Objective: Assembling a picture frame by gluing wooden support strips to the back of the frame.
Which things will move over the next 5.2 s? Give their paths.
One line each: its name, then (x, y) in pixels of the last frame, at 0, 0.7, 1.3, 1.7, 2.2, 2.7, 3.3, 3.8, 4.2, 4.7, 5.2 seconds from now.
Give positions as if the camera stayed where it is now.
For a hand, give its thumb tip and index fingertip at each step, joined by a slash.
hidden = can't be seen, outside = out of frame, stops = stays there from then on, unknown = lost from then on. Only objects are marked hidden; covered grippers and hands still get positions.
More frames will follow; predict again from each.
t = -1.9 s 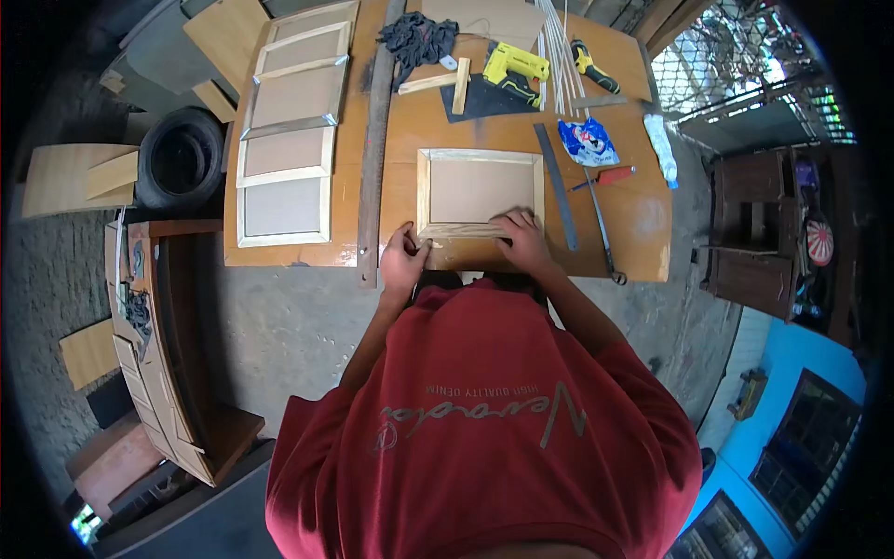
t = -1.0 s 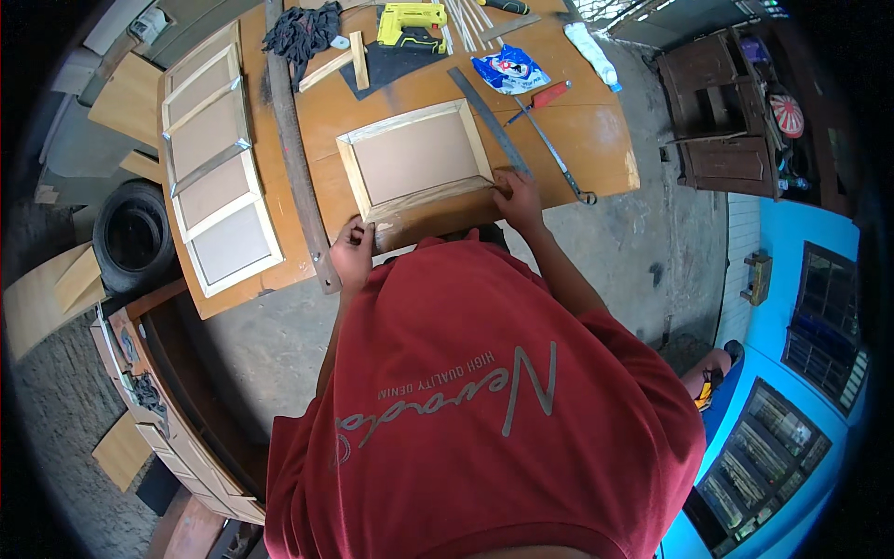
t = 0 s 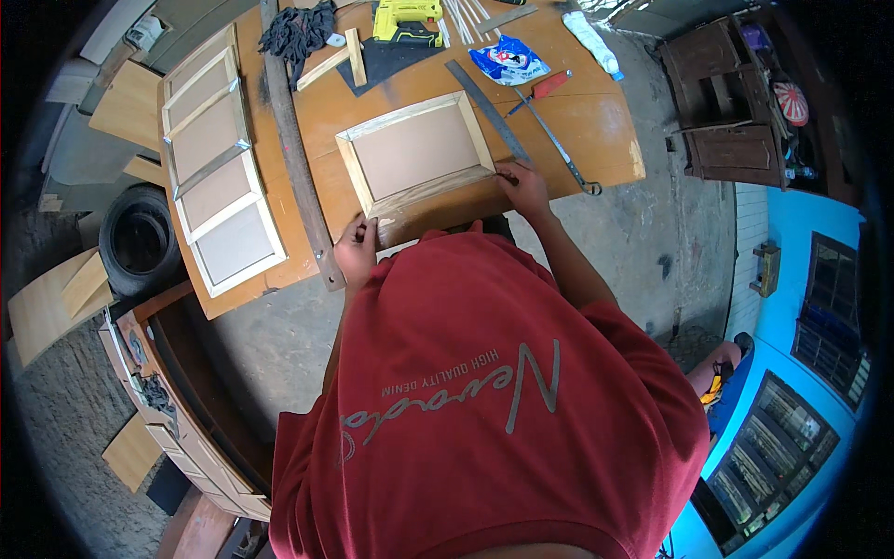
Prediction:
left hand: (373, 221)/(364, 213) (374, 220)/(364, 212) (373, 220)/(364, 215) (364, 211)/(353, 202) (348, 186)/(346, 182) (349, 187)/(349, 188) (355, 187)/(354, 189) (385, 207)/(359, 178) (391, 212)/(367, 179) stops
right hand: (498, 178)/(498, 167) (499, 178)/(498, 167) (498, 177)/(496, 167) (497, 157)/(497, 150) (483, 139)/(479, 136) (490, 147)/(486, 142) (491, 149)/(487, 145) (494, 178)/(476, 150) stops

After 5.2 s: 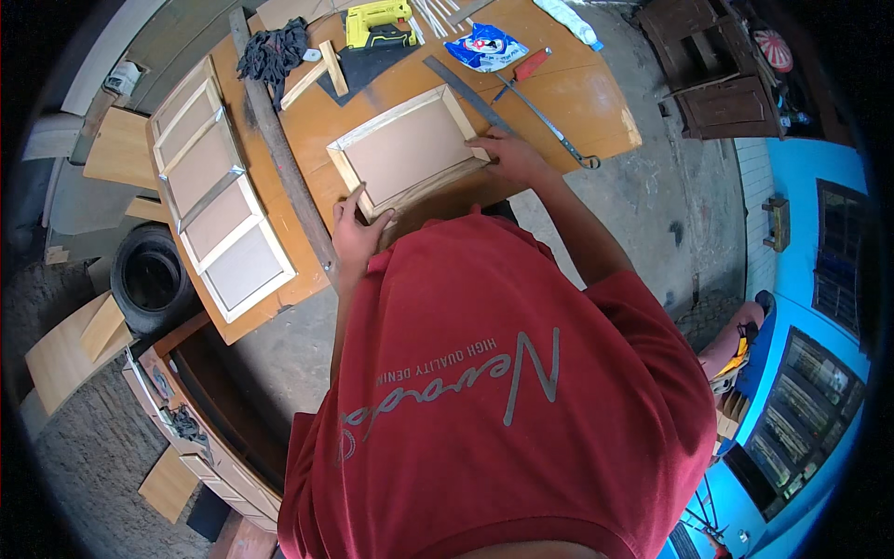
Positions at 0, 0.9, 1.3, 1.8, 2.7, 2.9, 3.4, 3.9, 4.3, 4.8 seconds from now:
left hand: (393, 214)/(363, 186) (393, 214)/(364, 185) (393, 215)/(362, 186) (385, 225)/(359, 216) (378, 221)/(367, 219) (377, 222)/(367, 221) (378, 222)/(368, 220) (378, 222)/(366, 220) (378, 222)/(367, 220) (382, 235)/(366, 232)
right hand: (487, 170)/(469, 146) (487, 168)/(469, 147) (489, 169)/(473, 142) (494, 168)/(491, 156) (492, 167)/(493, 154) (492, 166)/(492, 154) (494, 162)/(494, 152) (493, 165)/(494, 153) (490, 168)/(494, 154) (440, 130)/(439, 104)

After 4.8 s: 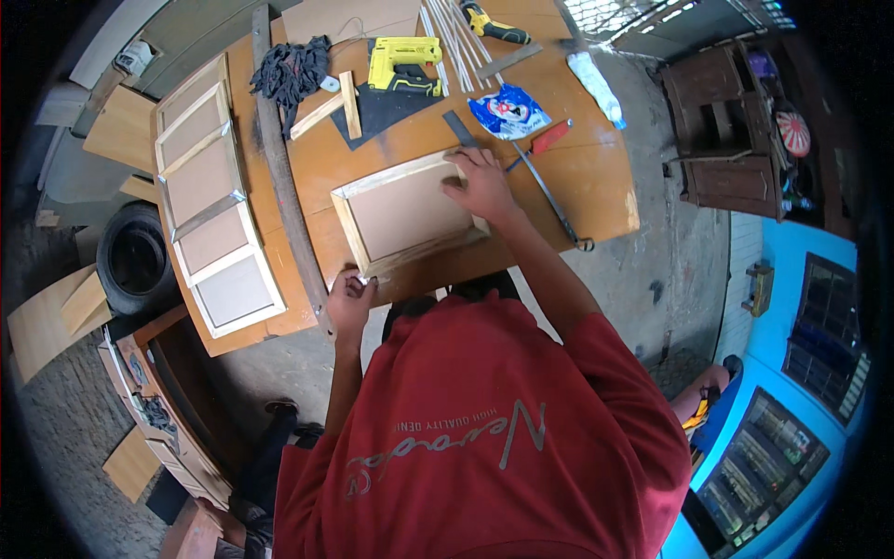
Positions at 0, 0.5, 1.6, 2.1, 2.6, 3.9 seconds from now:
left hand: (373, 280)/(358, 274) (377, 286)/(358, 279) (372, 272)/(357, 269) (368, 268)/(356, 263) (370, 268)/(358, 259) (369, 297)/(354, 297)
right hand: (446, 189)/(450, 161) (439, 176)/(436, 156) (480, 233)/(491, 201) (480, 233)/(488, 205) (494, 230)/(497, 214) (516, 234)/(509, 243)

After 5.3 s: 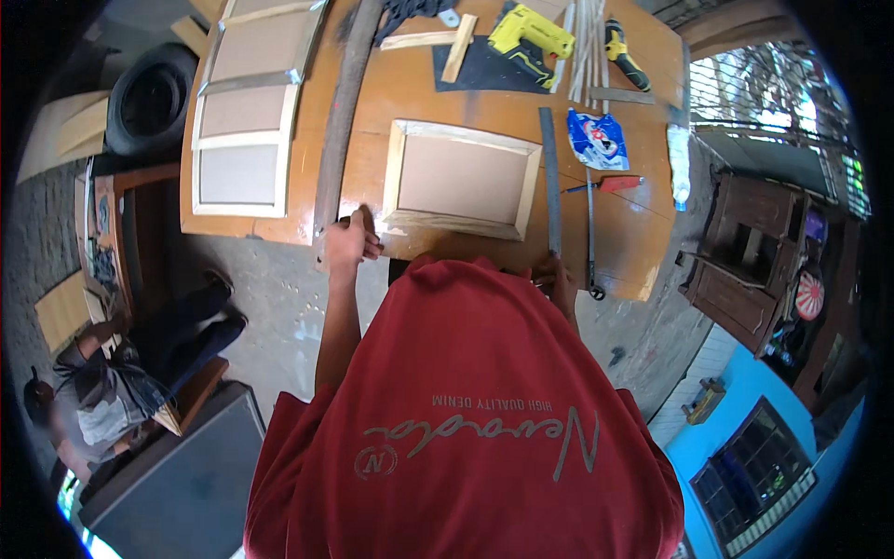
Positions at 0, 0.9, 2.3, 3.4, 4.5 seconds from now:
left hand: (360, 209)/(372, 239) (351, 198)/(364, 232) (354, 195)/(368, 227) (370, 206)/(374, 229) (412, 153)/(387, 146)
right hand: (557, 256)/(541, 268) (555, 243)/(534, 263) (553, 247)/(535, 256) (541, 255)/(543, 257) (570, 134)/(589, 114)

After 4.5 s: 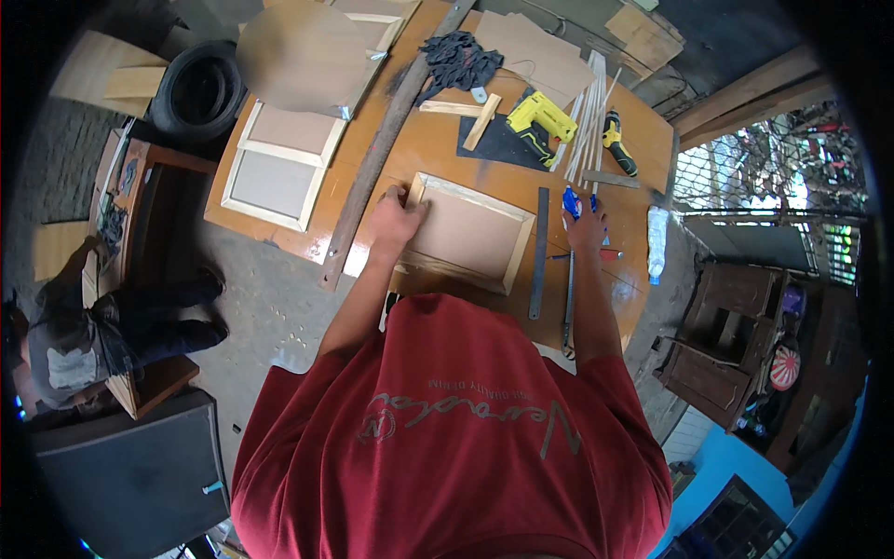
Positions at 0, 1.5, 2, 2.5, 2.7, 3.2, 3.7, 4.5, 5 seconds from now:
short mitered wooden strip: (412, 204) (462, 199) (571, 290) (557, 295) (553, 298) (555, 306) stops
blue and white glue pouch: (580, 207) (617, 306) (622, 380) (605, 382) (595, 381) (595, 386) stops
left hand: (424, 206)/(404, 196) (436, 193)/(444, 179) (537, 266)/(552, 253) (532, 279)/(546, 260) (529, 283)/(546, 260) (529, 289)/(550, 265) (527, 293)/(547, 269) stops
right hand: (562, 212)/(581, 195) (590, 240)/(592, 233) (540, 294)/(553, 287) (539, 301)/(543, 288) (536, 303)/(538, 295) (539, 308)/(539, 308) (538, 312)/(534, 318) (542, 310)/(534, 319) (546, 307)/(538, 310)

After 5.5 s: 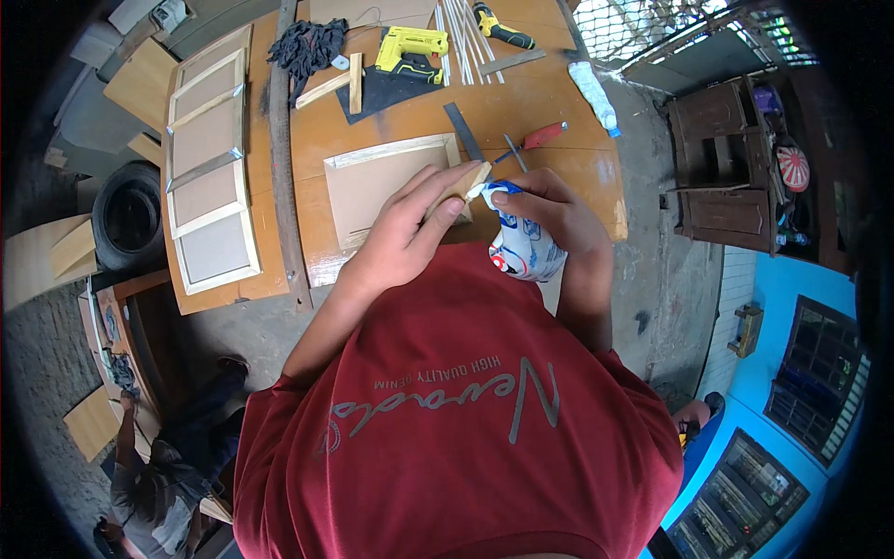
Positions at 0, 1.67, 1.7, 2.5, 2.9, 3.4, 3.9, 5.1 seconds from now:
short mitered wooden strip: (460, 189) (467, 195) (468, 195) (465, 203) (426, 191) (377, 168) (374, 139) (373, 150)
blue and white glue pouch: (524, 235) (529, 235) (529, 235) (532, 238) (516, 214) (500, 203) (470, 222) (487, 246)
left hand: (461, 203)/(474, 166) (452, 202)/(480, 173) (451, 202)/(480, 173) (451, 208)/(469, 190) (413, 180)/(450, 180) (355, 145)/(372, 101) (311, 124)/(320, 102) (325, 140)/(317, 109)
right hand: (493, 201)/(498, 190) (502, 186)/(503, 184) (502, 186)/(503, 184) (497, 199)/(497, 194) (504, 163)/(496, 177) (493, 166)/(494, 182) (455, 194)/(457, 204) (459, 184)/(447, 204)

